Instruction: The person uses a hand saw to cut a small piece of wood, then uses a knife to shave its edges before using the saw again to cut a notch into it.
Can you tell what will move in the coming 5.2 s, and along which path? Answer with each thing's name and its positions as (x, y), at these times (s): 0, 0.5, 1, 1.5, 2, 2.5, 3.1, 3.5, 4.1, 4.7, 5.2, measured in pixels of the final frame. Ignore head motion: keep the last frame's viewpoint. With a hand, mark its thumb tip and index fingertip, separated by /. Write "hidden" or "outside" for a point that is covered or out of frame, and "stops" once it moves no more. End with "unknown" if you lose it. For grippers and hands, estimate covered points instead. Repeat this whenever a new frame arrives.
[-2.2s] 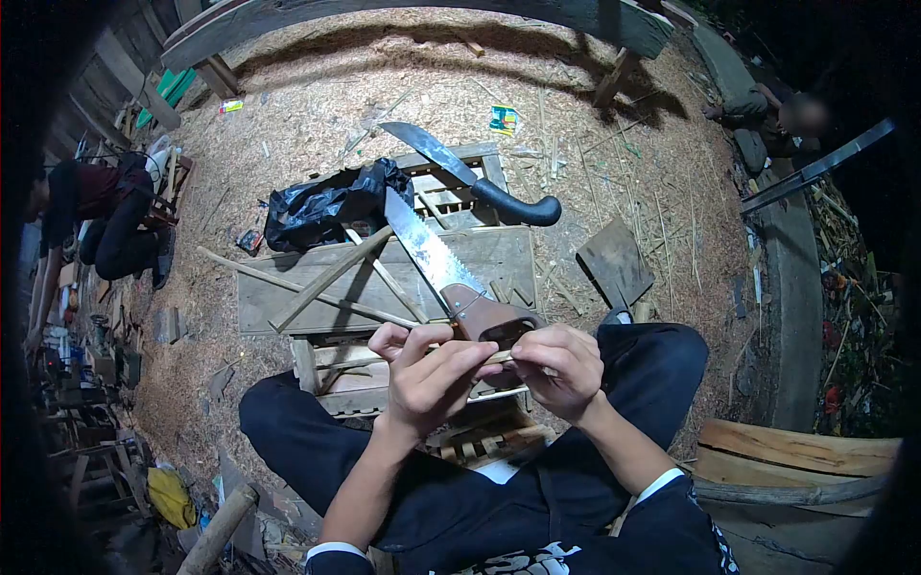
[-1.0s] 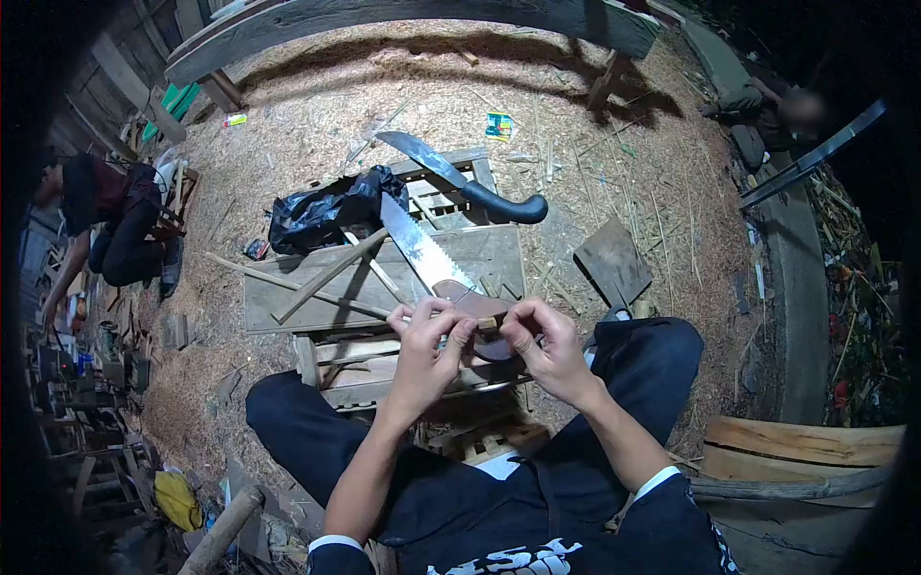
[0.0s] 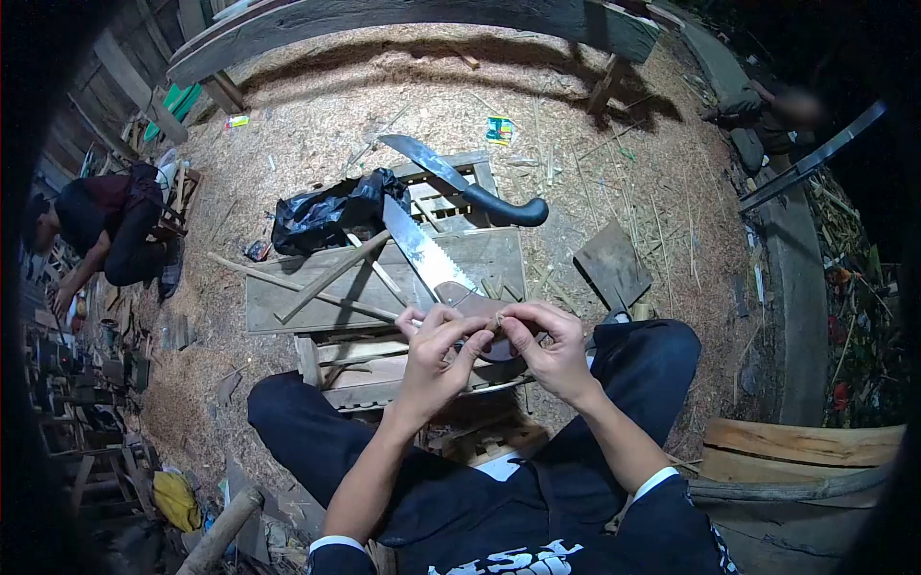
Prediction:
hand saw with brown handle: (445, 276) (445, 276) (445, 276) (441, 273) (479, 275) (564, 322) (553, 331) (550, 338) (551, 356) (552, 373) (551, 375)
small short piece of bamboo wood: (492, 323) (485, 315) (482, 322) (430, 324) (445, 325) (533, 332) (539, 341) (537, 330) (536, 323) stops
left hand: (490, 338)/(488, 322) (485, 331)/(483, 308) (477, 337)/(476, 315) (422, 329)/(415, 316) (441, 332)/(433, 320) (532, 336)/(528, 323) (536, 329)/(528, 329) (537, 331)/(535, 325) (536, 330)/(535, 325) (536, 324)/(534, 319) (531, 326)/(531, 316)
right hand: (503, 321)/(500, 312) (501, 309)/(496, 302) (487, 318)/(489, 314) (461, 344)/(469, 306) (499, 335)/(512, 304) (562, 378)/(571, 364) (552, 384)/(562, 368) (554, 392)/(560, 375) (557, 403)/(561, 390) (561, 420)/(561, 409) (563, 425)/(568, 413)

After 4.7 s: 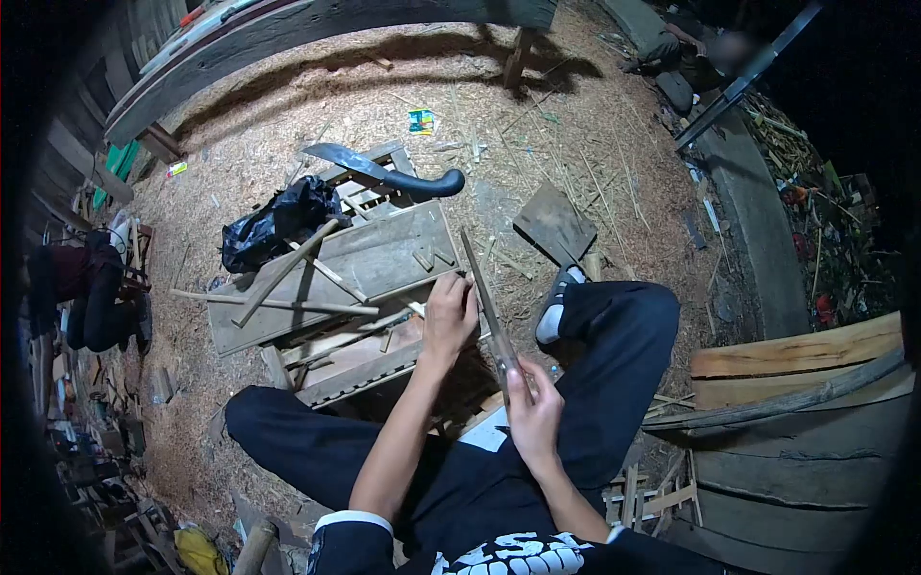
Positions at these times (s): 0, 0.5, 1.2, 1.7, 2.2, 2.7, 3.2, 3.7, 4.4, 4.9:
hand saw with brown handle: (494, 322) (492, 324) (490, 305) (493, 326) (494, 331) (490, 324) (487, 310) stops

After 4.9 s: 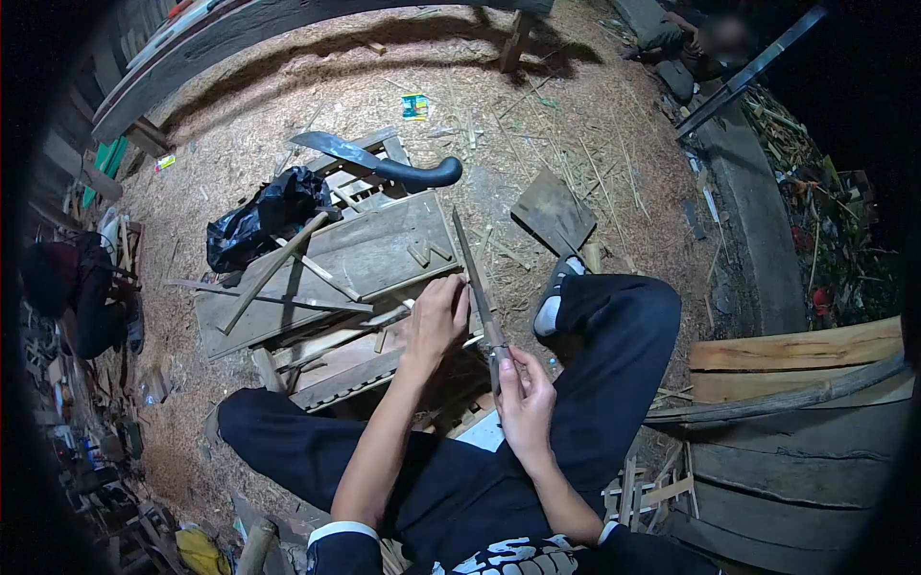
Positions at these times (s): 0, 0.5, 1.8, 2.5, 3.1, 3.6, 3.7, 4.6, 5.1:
hand saw with brown handle: (485, 309) (479, 302) (476, 295) (477, 288) (479, 283) (486, 297) (478, 284) (482, 303) (478, 298)
right hand: (503, 358)/(503, 346) (492, 353)/(493, 343) (491, 335)/(492, 332) (496, 330)/(495, 327) (497, 327)/(499, 318) (503, 343)/(503, 341) (495, 323)/(500, 311) (502, 351)/(501, 346) (492, 344)/(490, 340)

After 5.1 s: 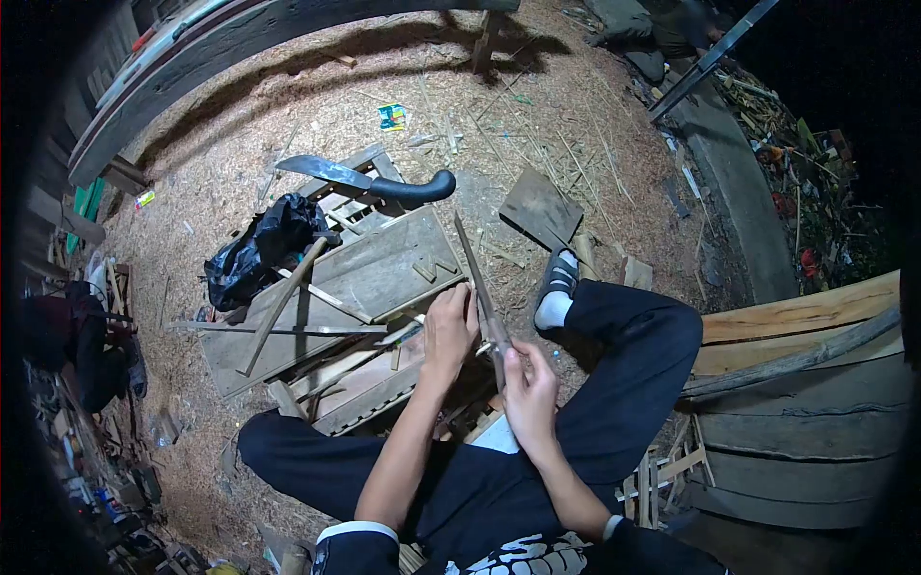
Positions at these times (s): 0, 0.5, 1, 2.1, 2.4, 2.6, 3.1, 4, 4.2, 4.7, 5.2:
hand saw with brown handle: (489, 308) (487, 316) (494, 333) (494, 306) (495, 312) (489, 297) (489, 296) (495, 308) (496, 310) stops
right hand: (508, 350)/(504, 345) (506, 356)/(509, 349) (512, 382)/(516, 360) (514, 348)/(514, 328) (515, 354)/(515, 333) (512, 344)/(512, 325) (509, 335)/(506, 321) (518, 347)/(514, 333) (519, 356)/(514, 342) stops

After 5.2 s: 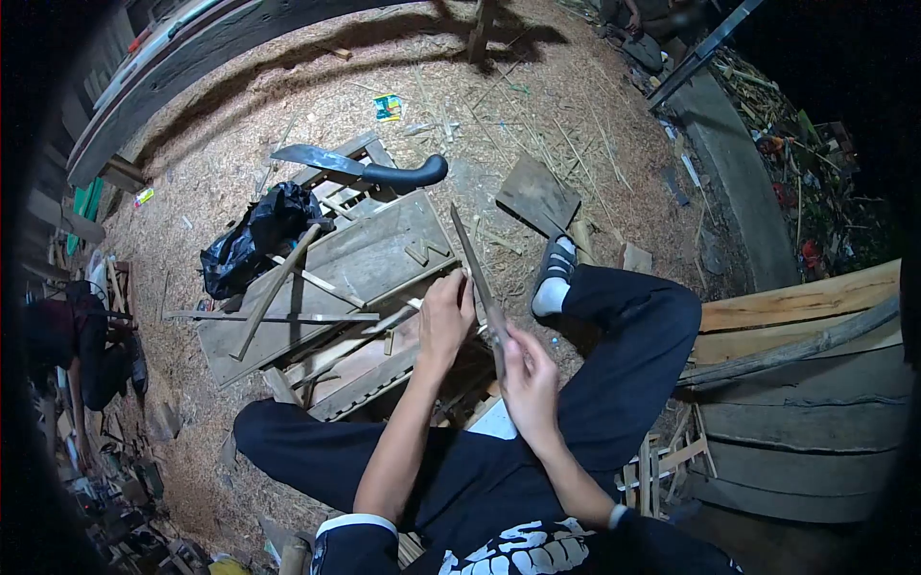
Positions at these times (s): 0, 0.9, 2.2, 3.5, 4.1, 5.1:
hand saw with brown handle: (488, 296) (483, 278) (380, 244) (349, 251) stops
small short piece of bamboo wood: (468, 273) (468, 276) (374, 288) (390, 288) (388, 284) (395, 291)
left hand: (468, 279)/(462, 278) (470, 282)/(463, 282) (367, 300)/(356, 285) (381, 298)/(372, 284) (388, 298)/(377, 273) (387, 299)/(383, 285)
right hand: (510, 337)/(506, 321) (503, 317)/(500, 307) (426, 292)/(419, 266) (396, 285)/(399, 284) (390, 275)/(394, 295) (400, 288)/(403, 287)

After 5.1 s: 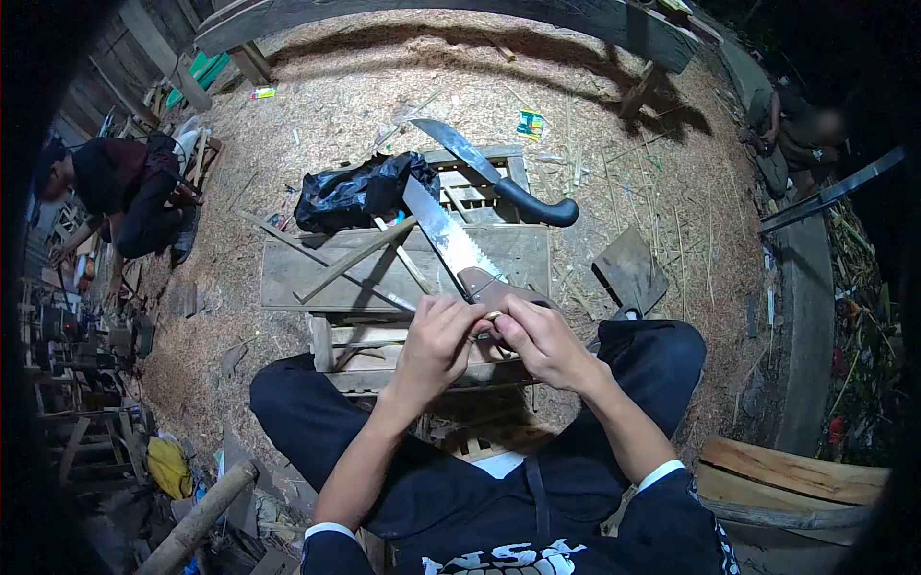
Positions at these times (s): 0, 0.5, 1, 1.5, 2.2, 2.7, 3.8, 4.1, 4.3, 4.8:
left hand: (479, 320)/(482, 306) (473, 331)/(480, 313) (471, 336)/(478, 318) (472, 316)/(474, 302) (476, 318)/(479, 304) (473, 318)/(475, 301) (468, 335)/(484, 316) (466, 336)/(484, 321) (469, 341)/(487, 328) (464, 331)/(479, 314)
right hand: (500, 318)/(499, 316) (494, 323)/(503, 323) (492, 331)/(500, 333) (501, 303)/(498, 311) (492, 319)/(493, 302) (490, 322)/(490, 301) (500, 329)/(502, 317) (502, 339)/(506, 323) stops

